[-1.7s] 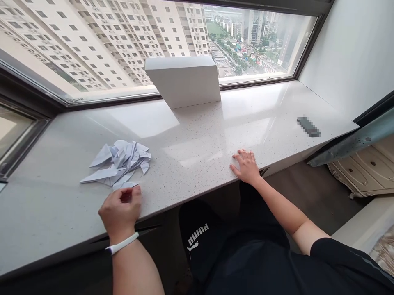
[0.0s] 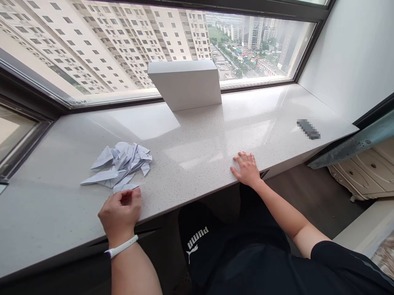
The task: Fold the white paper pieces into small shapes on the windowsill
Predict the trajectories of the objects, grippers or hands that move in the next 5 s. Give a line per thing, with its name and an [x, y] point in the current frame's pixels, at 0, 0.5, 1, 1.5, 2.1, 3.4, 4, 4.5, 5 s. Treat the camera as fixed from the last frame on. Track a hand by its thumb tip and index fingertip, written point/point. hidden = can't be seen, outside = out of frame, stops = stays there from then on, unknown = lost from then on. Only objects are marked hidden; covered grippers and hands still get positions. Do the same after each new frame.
pile of folded white paper pieces: [121, 165] [121, 165] [121, 165] [124, 167] [126, 171] [196, 149] [193, 151] stops
left hand: [136, 191]/[131, 197] [141, 190]/[137, 197] [98, 169]/[93, 173] [83, 158]/[91, 158] [122, 160]/[128, 157] [172, 158]/[170, 152] [202, 155]/[185, 148] unknown
right hand: [230, 167]/[231, 159] [234, 167]/[235, 160] [218, 164]/[217, 157] [162, 167]/[161, 157] [128, 162]/[132, 151] [204, 130]/[205, 128] [204, 136]/[202, 136] [208, 137]/[203, 133] [206, 136]/[204, 136]

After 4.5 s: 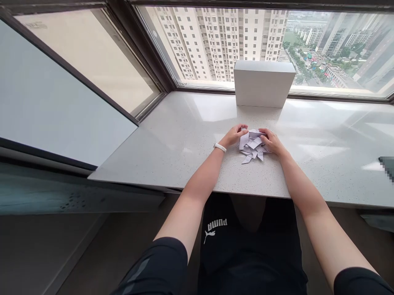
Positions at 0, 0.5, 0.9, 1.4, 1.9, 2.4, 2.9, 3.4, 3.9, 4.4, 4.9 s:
white paper heart: hidden [256, 132] [255, 128] [255, 127] [285, 124] [281, 126] stops
square folded white paper: hidden hidden hidden hidden hidden hidden hidden hidden [247, 140] [244, 133] [235, 135]
right hand: [260, 136]/[256, 131] [258, 134]/[256, 134] [256, 131]/[254, 130] [252, 134]/[251, 133] [283, 127]/[289, 126] [284, 129]/[284, 130] [286, 127]/[284, 127] [254, 153]/[253, 141] [255, 144]/[254, 137] [260, 140]/[258, 138] [261, 141]/[254, 138]

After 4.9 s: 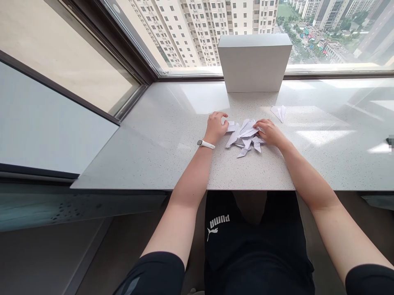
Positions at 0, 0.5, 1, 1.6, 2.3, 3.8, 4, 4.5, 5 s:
white paper heart: [280, 113] [280, 113] [280, 113] [280, 113] [280, 113] [277, 111] [279, 108] [253, 106] [250, 111]
white paper heart: hidden hidden hidden hidden [238, 121] [236, 109] [237, 108] [238, 110] hidden
boat-shaped folded white paper: [249, 129] [249, 122] [246, 120] [249, 113] [259, 116] hidden hidden hidden hidden
left hand: [227, 123]/[228, 119] [244, 122]/[244, 119] [242, 118]/[240, 120] [239, 112]/[233, 118] [242, 123]/[236, 123] [233, 112]/[234, 113] [238, 115]/[236, 114] [246, 117]/[239, 118] [254, 121]/[247, 122]
right hand: [258, 131]/[250, 129] [259, 124]/[257, 127] [254, 123]/[255, 123] [259, 115]/[262, 118] [265, 119]/[266, 121] [279, 117]/[280, 119] [285, 111]/[284, 116] [249, 116]/[253, 120] [247, 120]/[254, 123]

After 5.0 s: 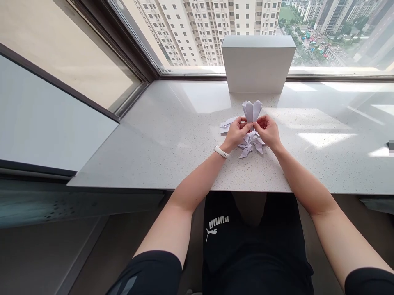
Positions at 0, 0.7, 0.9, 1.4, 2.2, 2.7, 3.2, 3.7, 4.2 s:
white paper heart: [253, 111] [255, 112] [254, 112] [219, 96] [223, 99] [219, 97] [222, 98] [218, 96] [217, 95]
square folded white paper: hidden hidden hidden [251, 123] [258, 119] [255, 123] [255, 122] hidden hidden
small pointed folded white paper: hidden hidden hidden hidden [246, 151] [246, 151] [249, 146] [255, 130] [258, 119]
left hand: [256, 122]/[249, 122] [255, 122]/[251, 123] [257, 122]/[250, 124] [229, 104]/[223, 108] [231, 106]/[225, 109] [227, 103]/[221, 107] [229, 106]/[224, 109] [226, 103]/[221, 107] [226, 102]/[221, 107]
right hand: [249, 121]/[256, 124] [248, 122]/[256, 123] [246, 122]/[256, 124] [243, 142]/[241, 134] [262, 116]/[264, 121] [256, 126]/[255, 122] [245, 149]/[244, 150] [254, 122]/[253, 125] [251, 138]/[249, 132]

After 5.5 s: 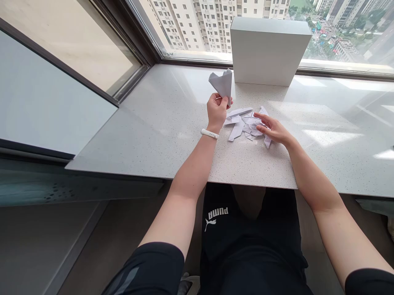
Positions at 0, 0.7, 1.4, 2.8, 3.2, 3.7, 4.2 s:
white paper heart: [222, 84] [225, 85] [246, 98] [265, 110] [266, 111] [263, 110] [263, 108]
left hand: [231, 90]/[225, 95] [233, 92]/[227, 96] [251, 106]/[243, 109] [264, 118]/[261, 120] [265, 117]/[261, 120] [265, 115]/[258, 119] [264, 114]/[258, 118]
right hand: [254, 125]/[249, 116] [260, 129]/[258, 126] [262, 127]/[262, 129] [275, 105]/[276, 105] [273, 105]/[275, 107] [273, 104]/[277, 101] [268, 103]/[271, 106]

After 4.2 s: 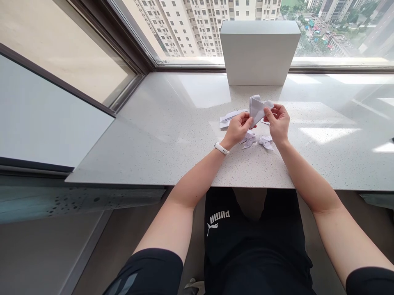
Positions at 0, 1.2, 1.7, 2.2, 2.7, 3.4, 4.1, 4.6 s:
white paper heart: [258, 109] [257, 115] [253, 112] [252, 110] [251, 109] [252, 109] [262, 102] [288, 108]
left hand: [259, 115]/[253, 119] [255, 113]/[250, 115] [253, 110]/[245, 117] [252, 108]/[244, 116] [252, 107]/[244, 115] [253, 108]/[246, 114] [253, 108]/[246, 110] [248, 106]/[243, 108]
right hand: [262, 104]/[265, 107] [256, 111]/[258, 115] [255, 113]/[255, 115] [254, 115]/[253, 113] [254, 116]/[255, 116] [254, 113]/[258, 115] [263, 108]/[270, 110] [291, 112]/[291, 111]

